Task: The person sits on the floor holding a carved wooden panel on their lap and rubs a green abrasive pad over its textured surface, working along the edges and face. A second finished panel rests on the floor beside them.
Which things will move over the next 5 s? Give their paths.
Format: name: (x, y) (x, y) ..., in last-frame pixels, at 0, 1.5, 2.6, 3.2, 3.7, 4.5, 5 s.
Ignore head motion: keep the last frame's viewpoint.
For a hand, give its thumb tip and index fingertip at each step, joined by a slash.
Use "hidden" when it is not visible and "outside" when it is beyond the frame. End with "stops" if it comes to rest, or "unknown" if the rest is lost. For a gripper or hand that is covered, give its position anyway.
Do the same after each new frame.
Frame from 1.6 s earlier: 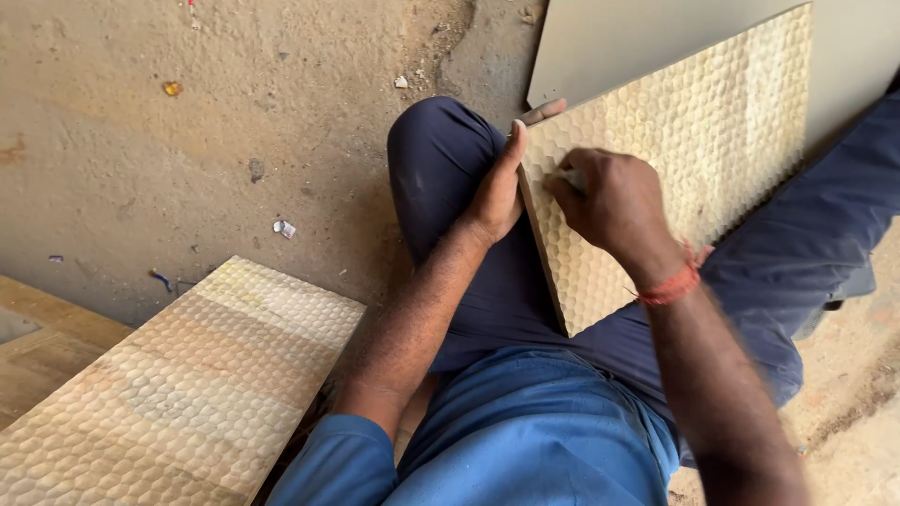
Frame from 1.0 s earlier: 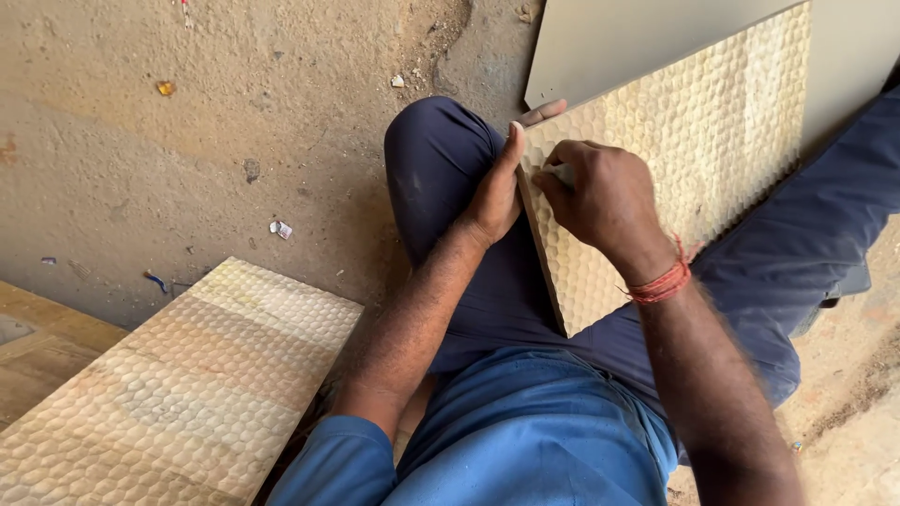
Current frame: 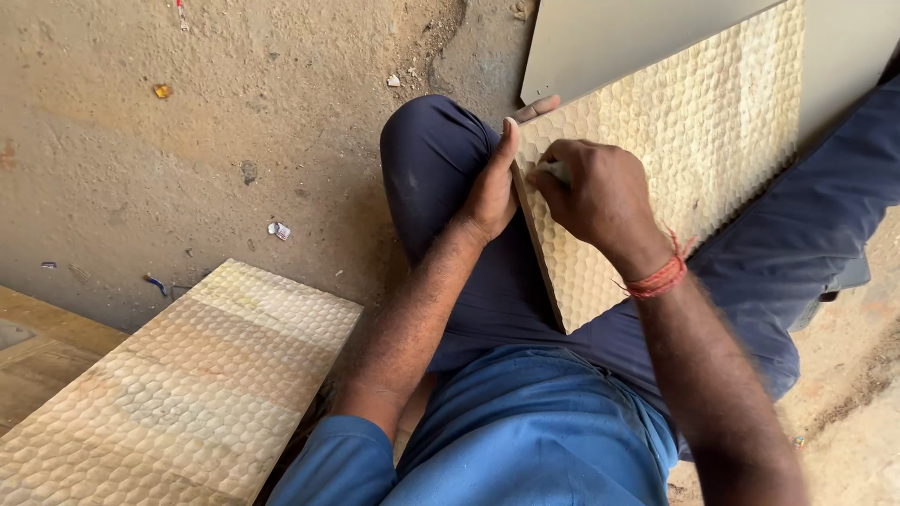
right hand: (531, 181)/(549, 170) (545, 163)/(562, 153) (544, 172)/(565, 164) (541, 165)/(554, 157) (546, 169)/(566, 167) (544, 166)/(562, 153) (542, 178)/(561, 170)

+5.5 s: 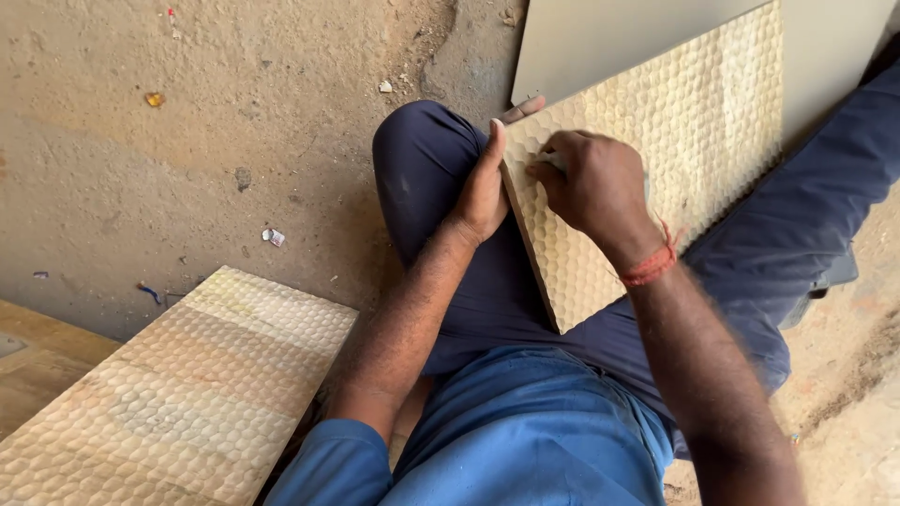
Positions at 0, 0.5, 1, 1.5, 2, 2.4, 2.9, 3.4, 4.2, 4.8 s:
green abrasive pad: (553, 162) (552, 159) (554, 155) (554, 163) (555, 155) (563, 165) (555, 156) (548, 156) (540, 145) (542, 147)
right hand: (534, 169)/(552, 164) (533, 170)/(554, 162) (531, 162)/(548, 150) (534, 171)/(557, 170) (533, 164)/(550, 155) (535, 172)/(548, 157) (529, 163)/(543, 151) (532, 164)/(550, 161) (522, 145)/(542, 148) (520, 157)/(538, 141)

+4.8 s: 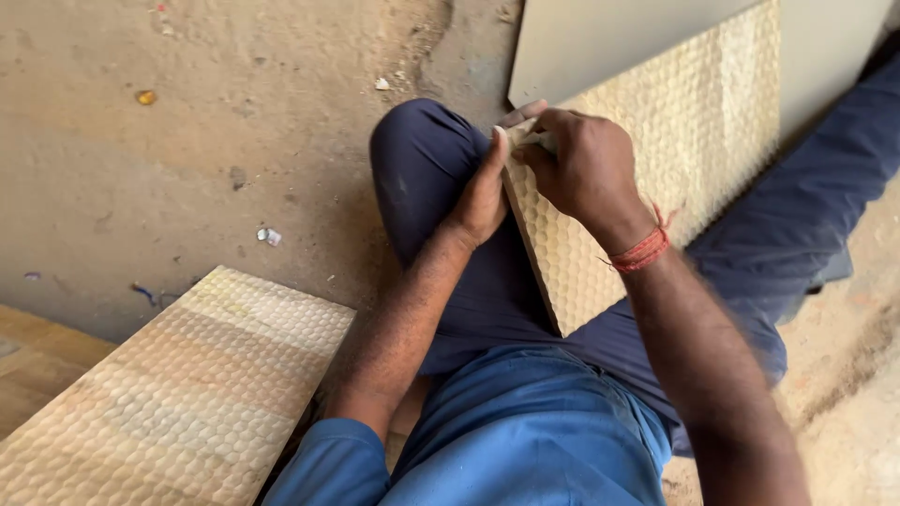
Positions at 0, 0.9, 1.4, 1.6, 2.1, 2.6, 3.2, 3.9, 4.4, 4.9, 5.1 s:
carved honeycomb wooden panel: (652, 153) (629, 172) (628, 182) (610, 189) (657, 189) (666, 179) (662, 179) stops
green abrasive pad: (543, 143) (577, 168) (594, 181) (587, 194) (548, 164) (562, 175) (565, 170) (555, 155) (551, 159) (551, 161) (546, 165)
left hand: (495, 128)/(543, 102) (482, 134)/(523, 119) (474, 114)/(518, 100) (475, 139)/(507, 127) (504, 146)/(546, 130) (508, 148)/(551, 130) (507, 146)/(549, 129) (500, 144)/(546, 126) (494, 142)/(543, 127) (488, 144)/(547, 130) (486, 141)/(548, 129)
right hand: (521, 153)/(538, 138) (513, 155)/(511, 147) (502, 163)/(512, 144) (514, 158)/(520, 133) (528, 171)/(549, 166) (536, 182)/(554, 173) (540, 177)/(553, 178) (533, 162)/(548, 157) (525, 168)/(546, 162) (526, 167)/(533, 149) (521, 173)/(528, 151)

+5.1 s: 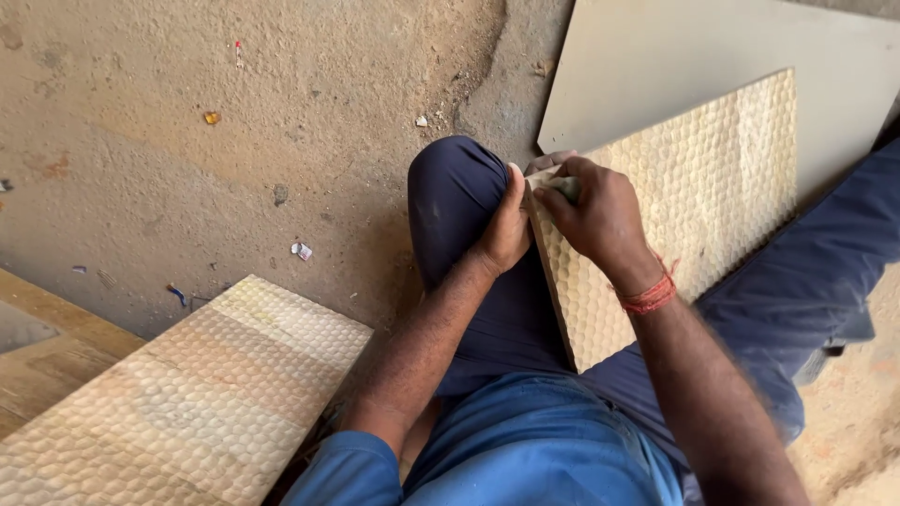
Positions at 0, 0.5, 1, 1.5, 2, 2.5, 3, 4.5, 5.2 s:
green abrasive pad: (565, 187) (556, 179) (579, 193) (569, 175) (560, 163) (570, 166) (592, 215) (576, 181) (571, 164)
right hand: (541, 194)/(549, 174) (534, 180)/(541, 164) (557, 194)/(564, 191) (544, 177)/(555, 174) (539, 162)/(556, 158) (547, 170)/(557, 168) (570, 183)/(575, 178) (553, 185)/(568, 174) (552, 169)/(566, 158)

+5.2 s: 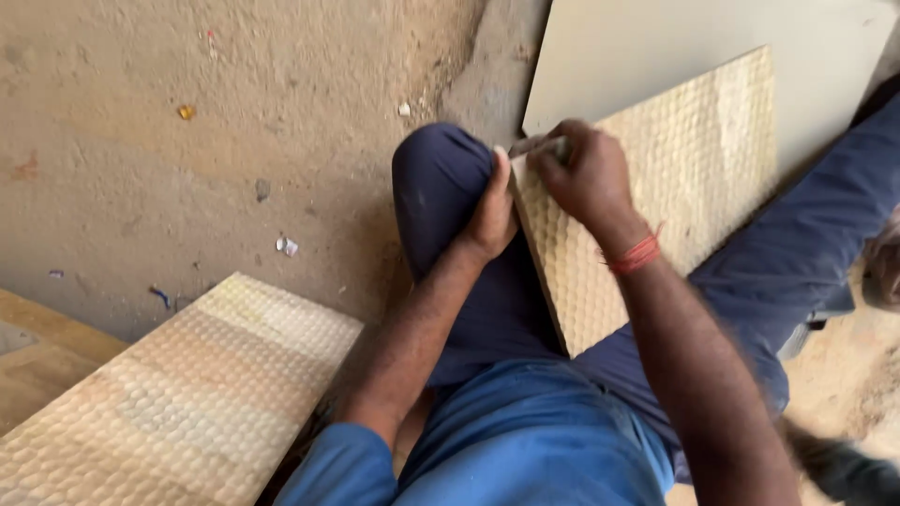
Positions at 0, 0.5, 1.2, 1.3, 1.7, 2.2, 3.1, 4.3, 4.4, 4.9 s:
carved honeycomb wooden panel: (654, 190) (645, 193) (651, 190) (652, 188) (651, 187) (650, 186) (664, 185) (729, 181) (733, 180) (716, 181)
green abrasive pad: (557, 149) (554, 164) (551, 148) (555, 166) (559, 154) (551, 156) (780, 277) (742, 290) (745, 290) (750, 287)
left hand: (497, 153)/(552, 145) (493, 149)/(546, 140) (493, 151)/(553, 146) (492, 150)/(549, 136) (496, 146)/(547, 137) (491, 143)/(546, 132) (554, 179)/(541, 124) (567, 178)/(559, 128) (572, 188)/(565, 127) (565, 170)/(551, 131)
right hand: (539, 155)/(552, 143) (538, 168)/(549, 159) (533, 156)/(551, 151) (540, 175)/(552, 163) (540, 158)/(554, 152) (537, 158)/(546, 156) (796, 243)/(795, 249) (722, 266)/(727, 258) (726, 265)/(731, 256) (734, 260)/(750, 251)

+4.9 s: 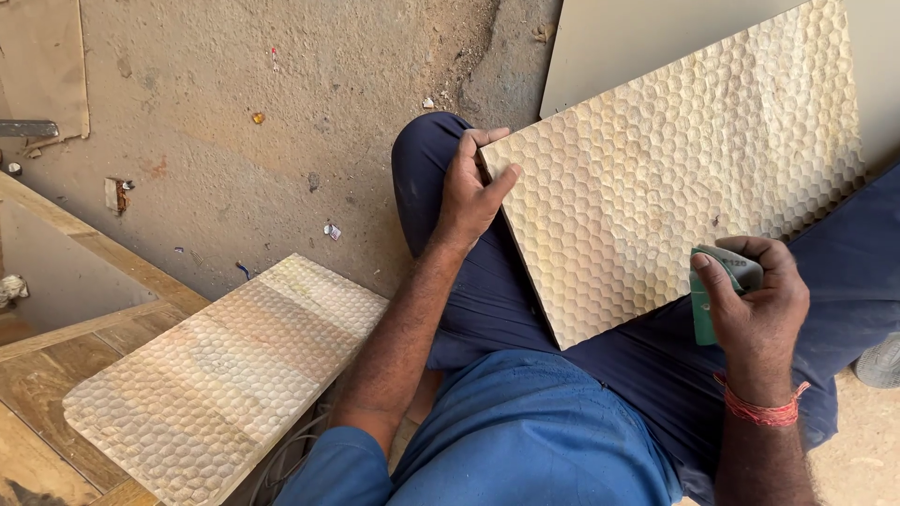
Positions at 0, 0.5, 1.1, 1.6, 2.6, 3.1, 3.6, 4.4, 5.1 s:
carved honeycomb wooden panel: (675, 173) (673, 170) (675, 175) (668, 177) (643, 172) (637, 176) stops
green abrasive pad: (717, 287) (717, 275) (681, 255) (570, 186) (553, 193) (537, 177) (530, 161) (558, 190) (519, 160)
left hand: (517, 168)/(505, 133) (508, 158)/(501, 130) (484, 134)/(506, 138) (490, 151)/(511, 143) (485, 153)/(504, 149) (488, 155)/(506, 147) (481, 158)/(501, 143) (486, 162)/(501, 151) (485, 162)/(499, 151)
right hand: (697, 256)/(720, 248) (690, 260)/(746, 245) (671, 244)/(699, 227) (543, 184)/(558, 151) (530, 168)/(533, 151) (513, 156)/(520, 147) (508, 165)/(523, 162) (532, 163)/(538, 149) (505, 166)/(505, 156)

